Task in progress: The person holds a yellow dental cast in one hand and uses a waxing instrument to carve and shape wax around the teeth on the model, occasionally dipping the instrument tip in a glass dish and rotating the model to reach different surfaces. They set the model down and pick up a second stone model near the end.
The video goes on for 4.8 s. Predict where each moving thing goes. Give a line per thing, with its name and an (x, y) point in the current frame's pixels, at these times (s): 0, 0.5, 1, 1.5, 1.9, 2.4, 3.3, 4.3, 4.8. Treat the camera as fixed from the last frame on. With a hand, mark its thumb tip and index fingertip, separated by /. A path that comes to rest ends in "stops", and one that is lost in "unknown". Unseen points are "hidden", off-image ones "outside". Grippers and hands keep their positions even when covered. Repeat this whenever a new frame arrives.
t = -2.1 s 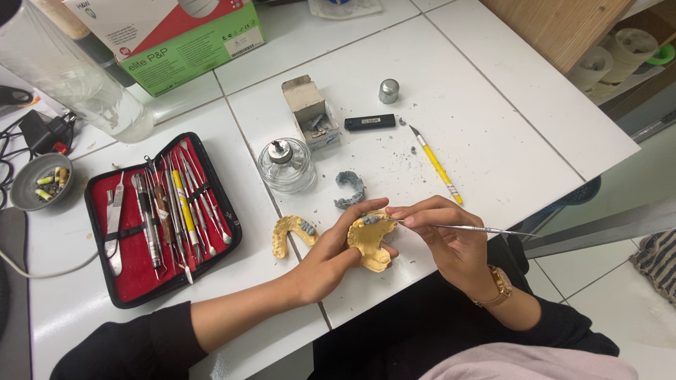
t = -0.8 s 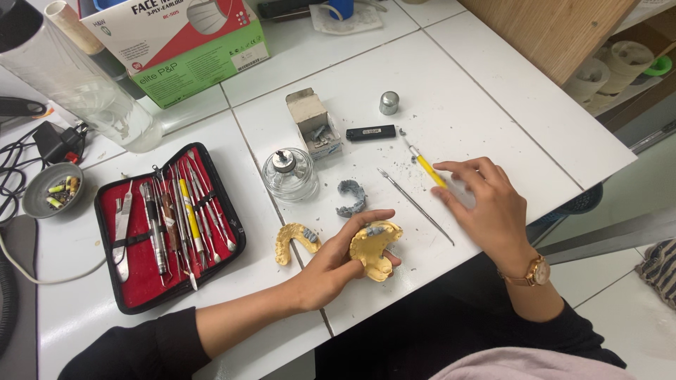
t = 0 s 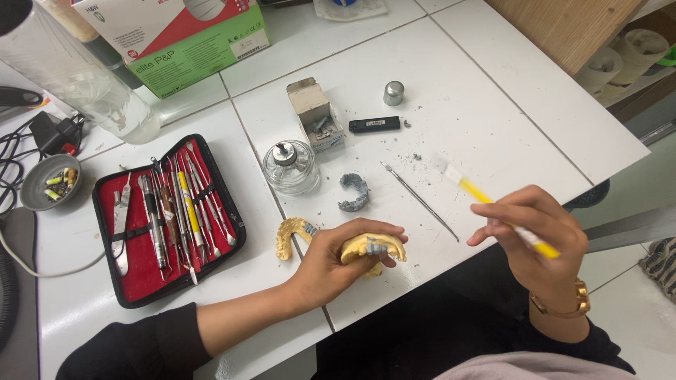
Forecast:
yellow-handled scalpel: (496, 208) (485, 283) (444, 302) (449, 294) (446, 298) (444, 298) (441, 301) (439, 301) (445, 299)
left hand: (379, 259)/(398, 229) (382, 259)/(394, 233) (379, 257)/(382, 226) (396, 282)/(398, 217) stops
right hand: (487, 227)/(481, 206) (461, 270)/(470, 260) (409, 280)/(426, 273) (414, 268)/(434, 263) (412, 271)/(431, 269) (410, 270)/(427, 268) (410, 269)/(429, 269) stops

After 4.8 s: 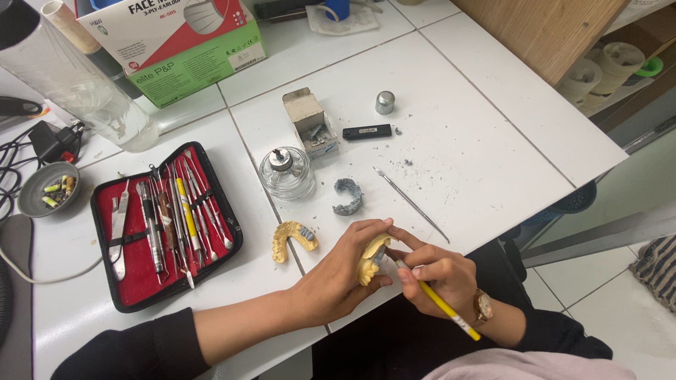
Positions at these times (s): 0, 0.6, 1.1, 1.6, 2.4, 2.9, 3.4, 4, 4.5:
yellow upper dental cast with palate: (372, 259) (355, 229) (356, 230) (357, 231) (363, 238) (366, 246) (371, 253) (376, 248) (372, 246)
thin metal waxing instrument: (413, 206) (413, 206) (413, 206) (413, 182) (331, 129) (330, 133) stops
yellow-handled scalpel: (436, 299) (458, 202) (437, 164) stops
left hand: (388, 285)/(388, 221) (372, 246)/(369, 199) (366, 246)/(371, 199) (362, 250)/(372, 200) (375, 267)/(376, 205) (380, 281)/(384, 217) (385, 290)/(382, 209) (387, 288)/(374, 204) (379, 264)/(363, 204)
right hand: (402, 266)/(416, 269) (444, 199)/(437, 183) (417, 216)/(434, 202) (425, 187)/(433, 180) (343, 117)/(360, 119) (342, 116)/(361, 121) stops

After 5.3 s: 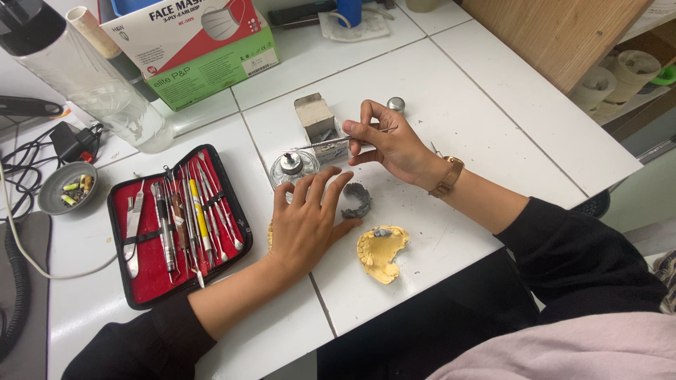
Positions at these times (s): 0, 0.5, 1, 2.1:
thin metal waxing instrument: (340, 138) (358, 128) (445, 216) (436, 221)
curved blue-gray wax piece: (358, 201) (357, 203) (365, 199) (373, 209)
left hand: (360, 222)/(345, 172) (359, 223)/(353, 173) (350, 221)/(369, 177) (354, 232)/(382, 189)
right hand: (350, 124)/(369, 131) (373, 114)/(389, 121) (457, 216)/(479, 218) (439, 227)/(452, 227)

